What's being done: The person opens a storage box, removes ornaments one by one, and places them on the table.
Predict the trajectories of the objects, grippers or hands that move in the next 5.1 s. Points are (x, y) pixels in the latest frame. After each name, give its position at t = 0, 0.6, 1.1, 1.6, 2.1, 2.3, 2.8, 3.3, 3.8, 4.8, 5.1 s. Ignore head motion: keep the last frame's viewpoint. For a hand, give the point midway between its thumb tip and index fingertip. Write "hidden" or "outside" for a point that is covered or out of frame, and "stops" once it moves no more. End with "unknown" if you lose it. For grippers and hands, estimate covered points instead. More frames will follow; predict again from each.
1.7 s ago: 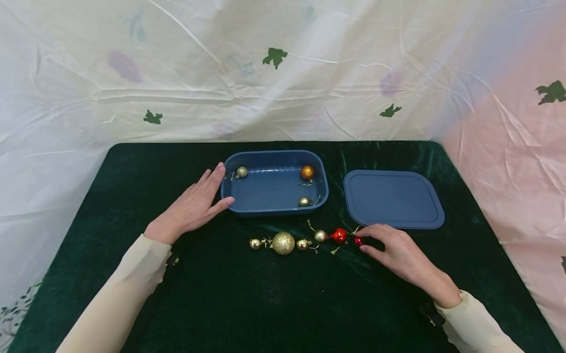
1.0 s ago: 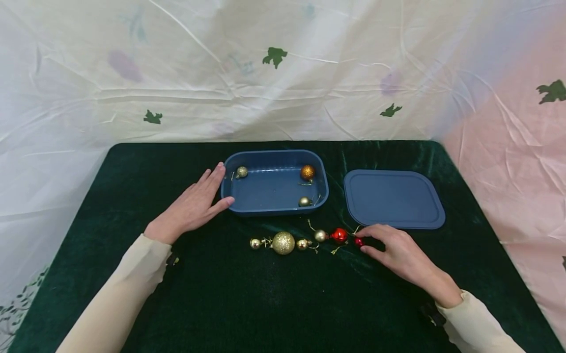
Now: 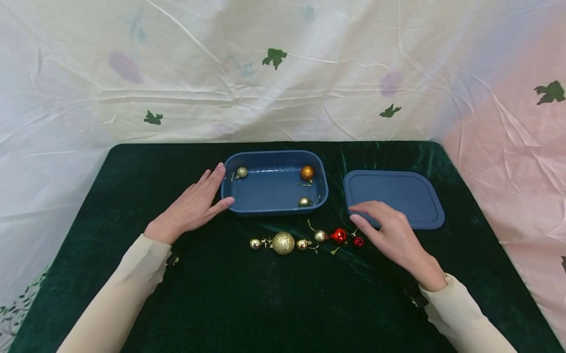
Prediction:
right hand: (353, 214) (336, 195) (327, 188) (323, 191) stops

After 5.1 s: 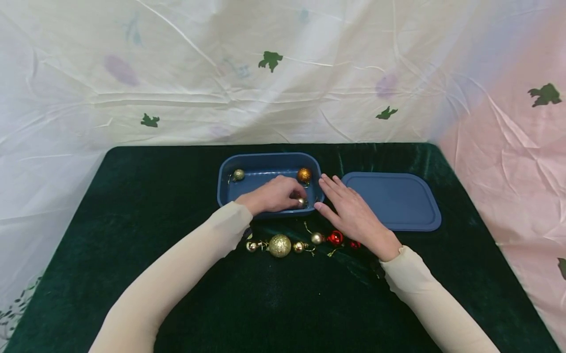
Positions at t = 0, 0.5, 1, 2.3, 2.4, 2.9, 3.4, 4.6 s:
small matte gold ball ornament: (301, 202) (296, 194) (286, 189) (254, 208) (251, 210) (238, 221) (230, 233) (232, 246)
left hand: (306, 202) (300, 193) (288, 188) (255, 209) (252, 211) (239, 222) (232, 232) (235, 246)

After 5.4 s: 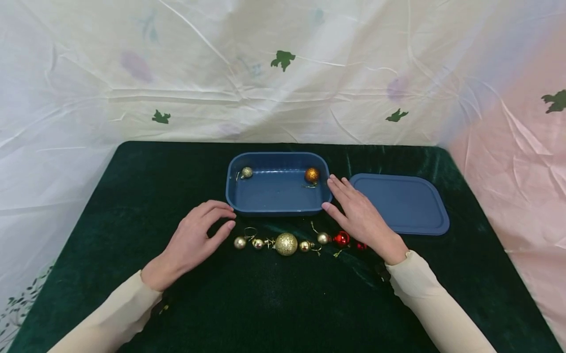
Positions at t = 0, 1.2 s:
left hand: (236, 220) (240, 176)

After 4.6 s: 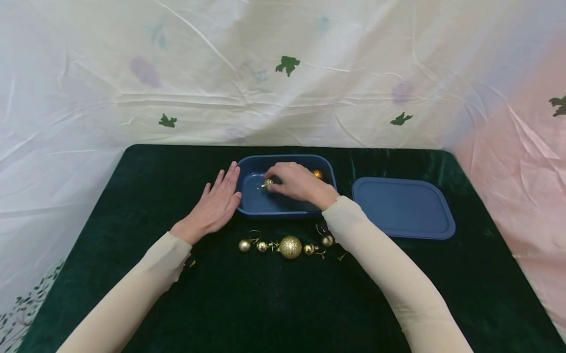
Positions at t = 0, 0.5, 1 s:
small glittery gold ball ornament: hidden (282, 179) (301, 186)

